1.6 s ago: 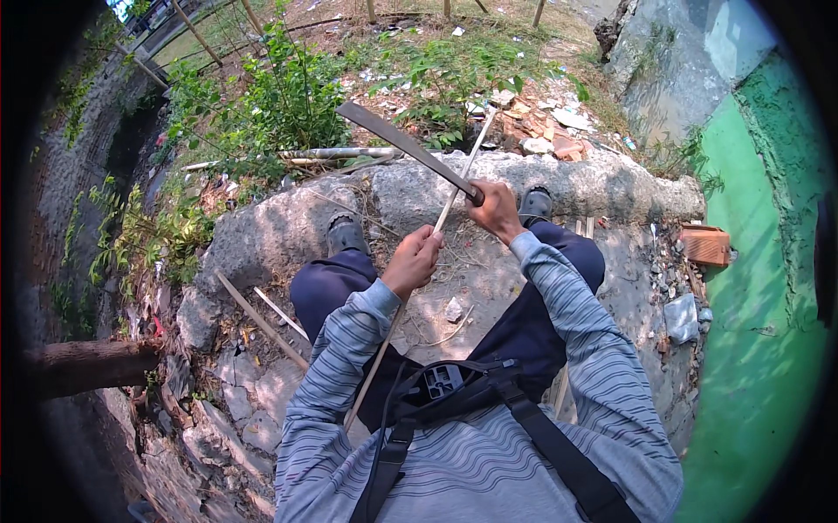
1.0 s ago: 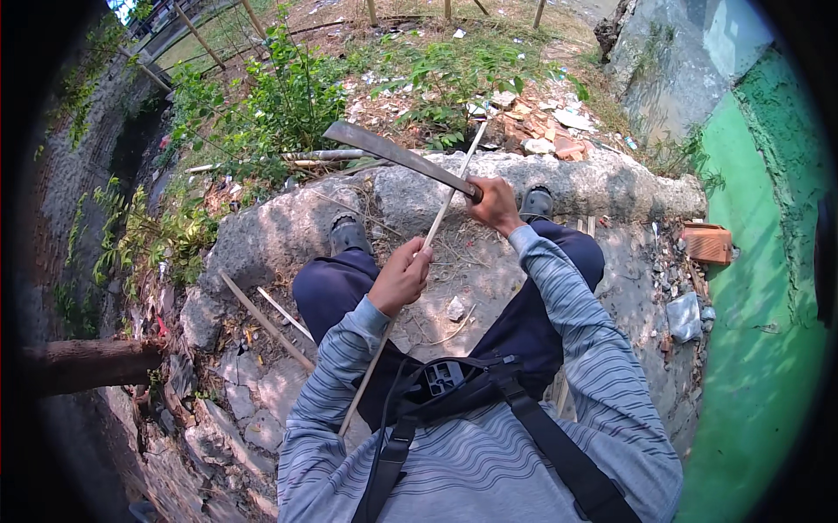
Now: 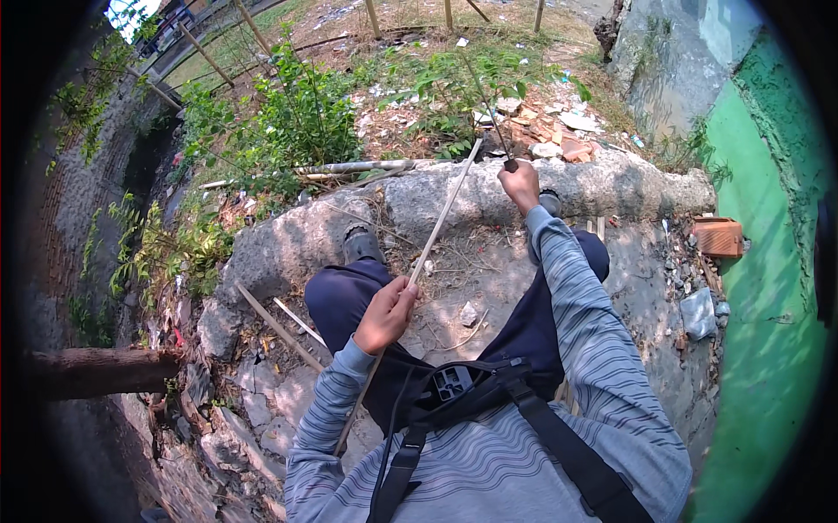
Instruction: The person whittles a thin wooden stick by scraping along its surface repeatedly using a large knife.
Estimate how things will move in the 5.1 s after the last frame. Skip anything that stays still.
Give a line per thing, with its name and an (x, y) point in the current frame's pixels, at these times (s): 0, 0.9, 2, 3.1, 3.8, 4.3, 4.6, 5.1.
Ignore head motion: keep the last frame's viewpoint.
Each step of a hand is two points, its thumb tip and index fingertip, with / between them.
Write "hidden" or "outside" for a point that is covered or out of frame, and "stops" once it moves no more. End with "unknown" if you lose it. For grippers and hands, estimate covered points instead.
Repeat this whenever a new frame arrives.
large knife with wooden handle: (490, 111) (382, 201) (405, 160) (413, 158) (488, 114) (501, 103) (507, 114) (436, 133)
thin pale wooden stick: (406, 295) (425, 255) (425, 263) (423, 270) (409, 301) (436, 271) (440, 275) (431, 265)
left hand: (415, 286)/(418, 299) (438, 233)/(443, 242) (437, 242)/(438, 255) (432, 261)/(431, 270) (414, 292)/(417, 307) (439, 251)/(444, 274) (446, 253)/(456, 276) (443, 246)/(450, 258)
right hand: (502, 168)/(508, 169) (454, 227)/(453, 218) (462, 200)/(462, 193) (465, 199)/(466, 195) (489, 176)/(490, 177) (485, 179)/(486, 180) (482, 181)/(486, 184) (469, 202)/(479, 205)

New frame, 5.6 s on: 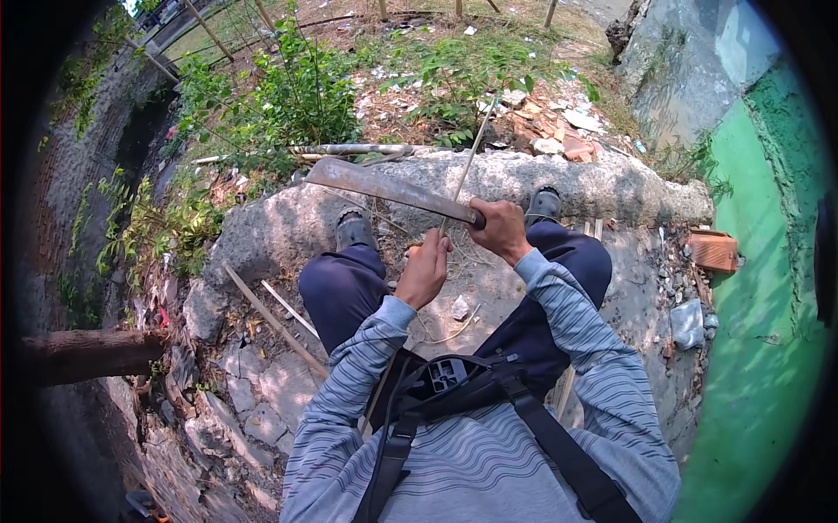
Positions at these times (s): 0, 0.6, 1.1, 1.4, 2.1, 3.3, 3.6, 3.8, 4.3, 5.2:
large knife with wooden handle: (397, 191) (411, 159) (399, 177) (434, 136) (478, 109) (451, 124) (402, 165) (397, 179) (391, 183) (399, 180)
thin pale wooden stick: (432, 254) (428, 264) (428, 264) (428, 275) (421, 280) (429, 256) (432, 257) (433, 255) (428, 258) (424, 270)
left hand: (445, 241)/(444, 243) (441, 251)/(438, 250) (442, 254)/(436, 252) (442, 262)/(437, 262) (438, 267)/(431, 264) (443, 228)/(441, 246) (448, 229)/(451, 244) (451, 229)/(453, 242) (448, 228)/(448, 242) (447, 241)/(446, 256)
right hand: (465, 219)/(476, 215) (464, 209)/(472, 205) (464, 212)/(470, 207) (472, 197)/(480, 196) (483, 177)/(481, 178) (478, 191)/(487, 196) (461, 211)/(470, 208) (458, 218)/(467, 211) (454, 224)/(464, 217) (458, 215)/(466, 208)

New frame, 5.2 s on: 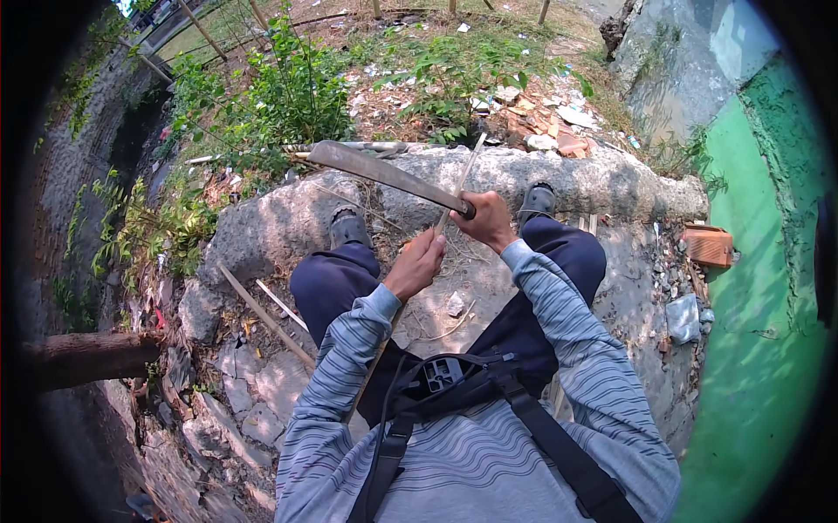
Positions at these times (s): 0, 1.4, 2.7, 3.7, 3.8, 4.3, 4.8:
large knife with wooden handle: (393, 177) (451, 113) (385, 189) (418, 141) (398, 167) (518, 129) (513, 115)
thin pale wooden stick: (419, 265) (400, 292) (411, 271) (404, 289) (403, 291) (389, 311) (274, 203)
left hand: (442, 236)/(441, 252) (424, 264)/(422, 280) (426, 244)/(423, 254) (425, 264)/(418, 268) (421, 266)/(414, 272) (413, 287)/(406, 291) (397, 202)/(374, 206)
right hand: (452, 211)/(460, 204) (475, 177)/(482, 180) (448, 215)/(454, 210) (460, 197)/(467, 196) (454, 203)/(462, 201) (498, 165)/(493, 169) (496, 188)/(487, 178)

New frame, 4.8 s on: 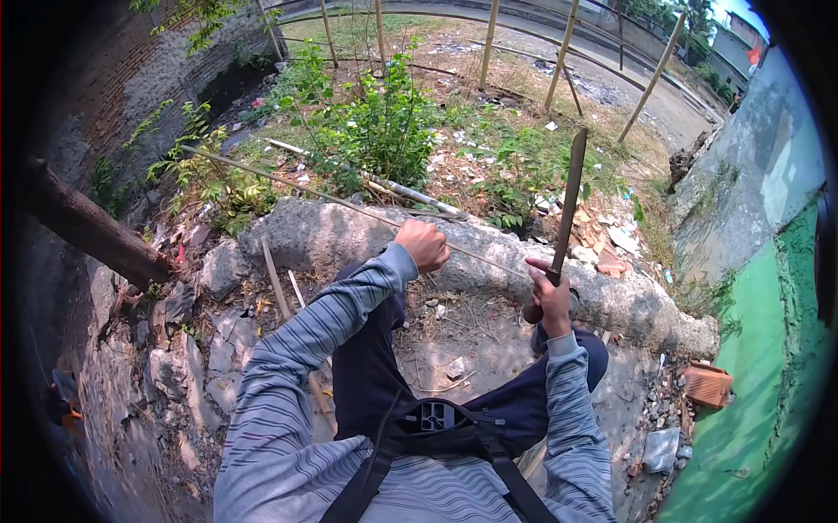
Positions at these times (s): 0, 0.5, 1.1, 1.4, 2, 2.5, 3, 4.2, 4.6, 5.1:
large knife with wooden handle: (568, 216) (506, 239) (540, 228) (547, 228) (556, 224) (570, 224) (574, 214) (562, 214) (562, 217) (549, 215)
thin pale wooden stick: (354, 208) (406, 160) (531, 168) (555, 192) (562, 200) (563, 206) (571, 213) (546, 227) (546, 234) (484, 198)
left hand: (451, 253)/(431, 248) (474, 274)/(477, 260) (491, 256)/(482, 243) (487, 309)/(489, 299) (488, 303)/(481, 298) (501, 291)/(500, 305) (497, 272)/(499, 294) (503, 291)/(504, 309) (500, 294)/(507, 299) (491, 275)/(489, 263)
right hand: (535, 271)/(530, 262) (492, 286)/(491, 289) (510, 265)/(509, 266) (516, 260)/(509, 262) (519, 259)/(512, 257) (528, 256)/(524, 253) (528, 255)/(525, 250) (529, 256)/(528, 255) (529, 257)/(529, 257) (516, 264)/(512, 258)

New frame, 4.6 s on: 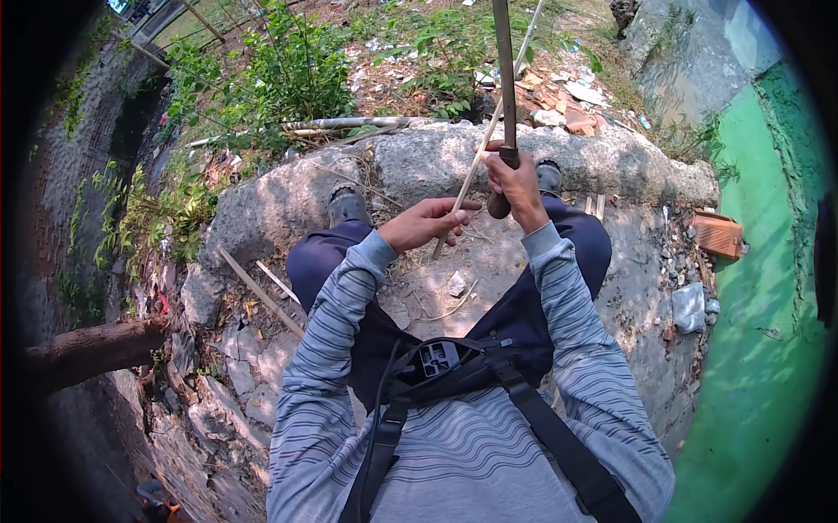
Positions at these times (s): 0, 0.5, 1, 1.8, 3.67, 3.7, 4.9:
large knife with wooden handle: (508, 94) (491, 97) (463, 110) (518, 101) (397, 125) (400, 122) (376, 146)
thin pale wooden stick: (495, 120) (402, 105) (275, 123) (337, 300) (378, 307) (377, 306) (378, 290)
left hand: (464, 210)/(476, 210) (446, 191)/(439, 177) (423, 165)/(409, 157) (469, 268)/(461, 237) (427, 217)/(421, 242) stops
right hand: (484, 155)/(484, 152) (471, 167)/(464, 161) (450, 183)/(451, 184) (482, 163)/(484, 169) (452, 187)/(460, 181) (452, 187)/(460, 181) (443, 194)/(449, 183)

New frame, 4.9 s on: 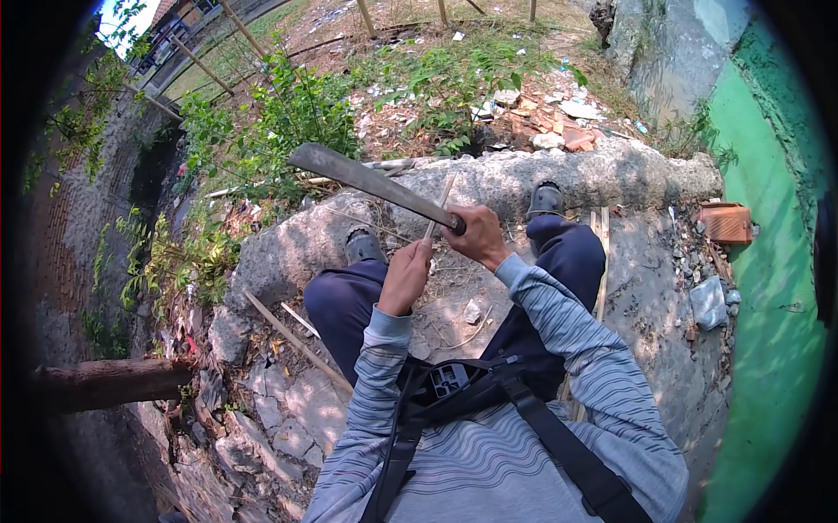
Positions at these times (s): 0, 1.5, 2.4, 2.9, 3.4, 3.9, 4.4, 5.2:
large knife with wooden handle: (378, 186) (375, 198) (425, 127) (373, 202) (405, 147) (398, 163) (403, 158) (377, 191)
thin pale wooden stick: (390, 314) (389, 320) (381, 325) (384, 339) (382, 341) (373, 350) (369, 352) (387, 304)
right hand: (442, 223)/(447, 213) (444, 223)/(451, 216) (464, 200)/(470, 197) (444, 232)/(450, 222) (450, 214)/(457, 208) (453, 212)/(457, 208) (449, 218)/(449, 207) (444, 225)/(447, 214)

